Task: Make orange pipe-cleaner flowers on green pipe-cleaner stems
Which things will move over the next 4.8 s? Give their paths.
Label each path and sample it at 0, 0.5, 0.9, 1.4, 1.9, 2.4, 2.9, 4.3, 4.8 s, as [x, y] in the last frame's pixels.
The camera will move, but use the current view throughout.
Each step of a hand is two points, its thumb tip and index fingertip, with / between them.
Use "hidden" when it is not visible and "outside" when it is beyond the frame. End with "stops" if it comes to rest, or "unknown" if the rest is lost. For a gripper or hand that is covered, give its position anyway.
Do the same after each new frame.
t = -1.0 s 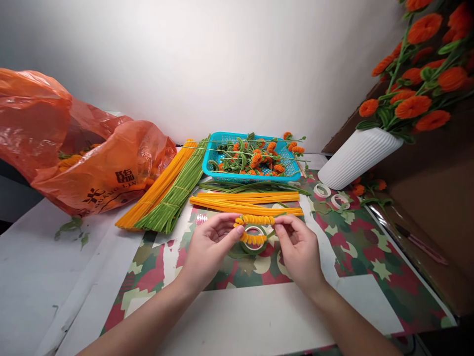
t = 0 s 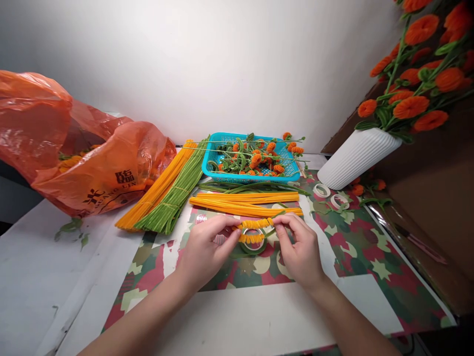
orange pipe-cleaner flower with green stem: [254, 226] [253, 224] [254, 226] [251, 223] [251, 222] [252, 224] [260, 236] [259, 240] [258, 228]
left hand: [238, 230]/[244, 226] [239, 230]/[238, 226] [240, 232]/[242, 230] [239, 226]/[235, 221] [236, 226]/[235, 223] [235, 227]/[238, 225] [244, 239]/[248, 243] [251, 241]/[259, 235] [245, 233]/[253, 224]
right hand: [279, 223]/[272, 225] [279, 223]/[273, 226] [280, 223]/[275, 226] [278, 224]/[272, 227] [277, 226]/[270, 230] [279, 225]/[271, 229] [260, 236]/[258, 222] [259, 238]/[254, 236] [265, 234]/[266, 213]

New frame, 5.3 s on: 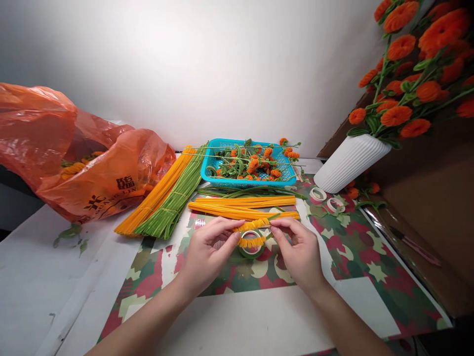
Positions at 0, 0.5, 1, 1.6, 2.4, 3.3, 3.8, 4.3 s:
orange pipe-cleaner flower with green stem: [253, 226] [251, 228] [251, 227] [248, 224] [234, 231] [237, 291] [234, 289] [235, 280]
left hand: [239, 233]/[246, 224] [242, 237]/[249, 224] [242, 231]/[241, 224] [235, 226]/[236, 225] [228, 217]/[226, 225] [257, 264]/[261, 278] [256, 256]/[255, 282] [255, 253]/[252, 279]
right hand: [274, 226]/[270, 226] [272, 227]/[269, 227] [269, 227]/[269, 225] [268, 226]/[270, 224] [259, 242]/[264, 260] [253, 254]/[265, 275] [254, 246]/[263, 268] [267, 228]/[278, 249]

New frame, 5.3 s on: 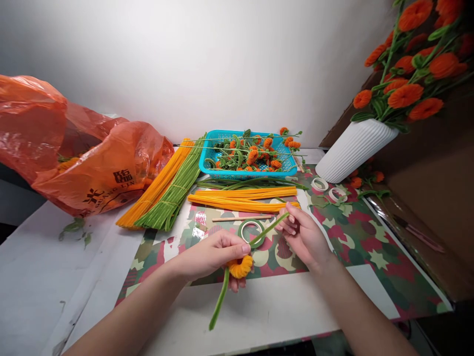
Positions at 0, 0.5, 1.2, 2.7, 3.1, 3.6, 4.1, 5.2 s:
orange pipe-cleaner flower with green stem: [239, 265] [241, 233] [244, 253] [251, 231] [262, 236] [266, 238] [257, 233] [261, 246]
left hand: [254, 249]/[244, 276] [249, 230]/[248, 239] [256, 242]/[247, 259] [253, 236]/[254, 229] [256, 247]/[242, 260] [257, 262]/[240, 271] [256, 247]/[243, 260] [255, 257]/[235, 266]
right hand: [287, 201]/[296, 223] [293, 201]/[290, 216] [262, 222]/[252, 225] [265, 219]/[258, 220] [269, 213]/[266, 220] [275, 210]/[271, 215] [269, 216]/[267, 215] unknown

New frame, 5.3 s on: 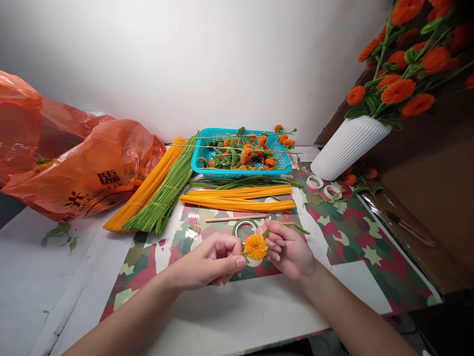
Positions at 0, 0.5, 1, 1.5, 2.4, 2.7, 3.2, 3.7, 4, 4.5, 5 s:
orange pipe-cleaner flower with green stem: [256, 247] [257, 246] [249, 236] [250, 241] [250, 243] [251, 241] [249, 246] [247, 242] [247, 235] [238, 238] [238, 236]
left hand: [249, 260]/[228, 268] [251, 262]/[229, 271] [249, 240]/[247, 256] [251, 242]/[250, 251] [250, 242]/[246, 254] [247, 241]/[246, 253] [253, 256]/[246, 257] [251, 245]/[243, 250] [237, 228]/[233, 219] [238, 226]/[243, 238] [236, 228]/[239, 230]
right hand: [267, 220]/[283, 246] [269, 216]/[287, 241] [263, 222]/[280, 245] [260, 223]/[276, 244] [259, 223]/[275, 244] [261, 222]/[276, 242] [258, 225]/[272, 248] [256, 223]/[258, 239] [260, 237]/[257, 240] [248, 252]/[244, 253] [250, 249]/[246, 249]

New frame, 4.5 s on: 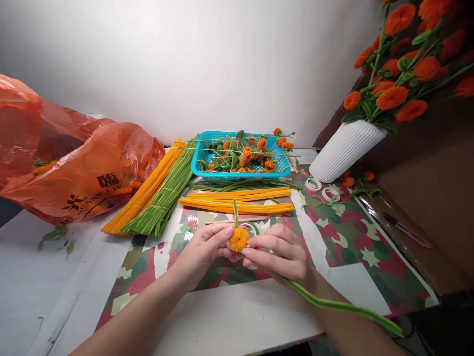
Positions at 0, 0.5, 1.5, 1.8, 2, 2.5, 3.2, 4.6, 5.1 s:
left hand: [238, 229]/[243, 240] [236, 231]/[239, 233] [252, 250]/[254, 244] [249, 239]/[255, 233] [251, 242]/[257, 240] [242, 235]/[246, 247] [238, 231]/[242, 245] [248, 239]/[249, 239] [249, 247]/[242, 264]
right hand: [248, 255]/[244, 256] [250, 252]/[246, 252] [248, 254]/[244, 256] [249, 245]/[247, 250] [250, 245]/[248, 250] [252, 237]/[246, 239] [247, 246]/[241, 248] [254, 232]/[255, 239] [256, 225]/[254, 229]

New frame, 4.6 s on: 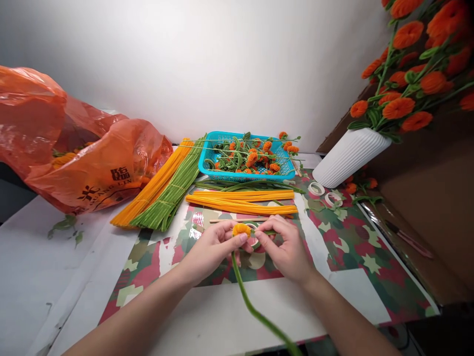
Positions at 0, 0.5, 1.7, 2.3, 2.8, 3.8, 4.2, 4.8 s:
orange pipe-cleaner flower with green stem: [241, 231] [252, 241] [249, 248] [250, 248] [252, 246] [248, 241] [245, 251] [248, 252]
left hand: [253, 238]/[253, 239] [253, 246]/[246, 262] [258, 243]/[256, 253] [258, 243]/[255, 250] [257, 246]/[257, 243] [255, 239]/[250, 239] [258, 242]/[252, 251] [261, 243]/[252, 254]
right hand: [258, 232]/[258, 238] [261, 224]/[258, 228] [253, 234]/[253, 231] [257, 231]/[258, 228] [258, 229]/[257, 227] [261, 228]/[256, 230] [256, 234]/[252, 237] [264, 224]/[258, 229]

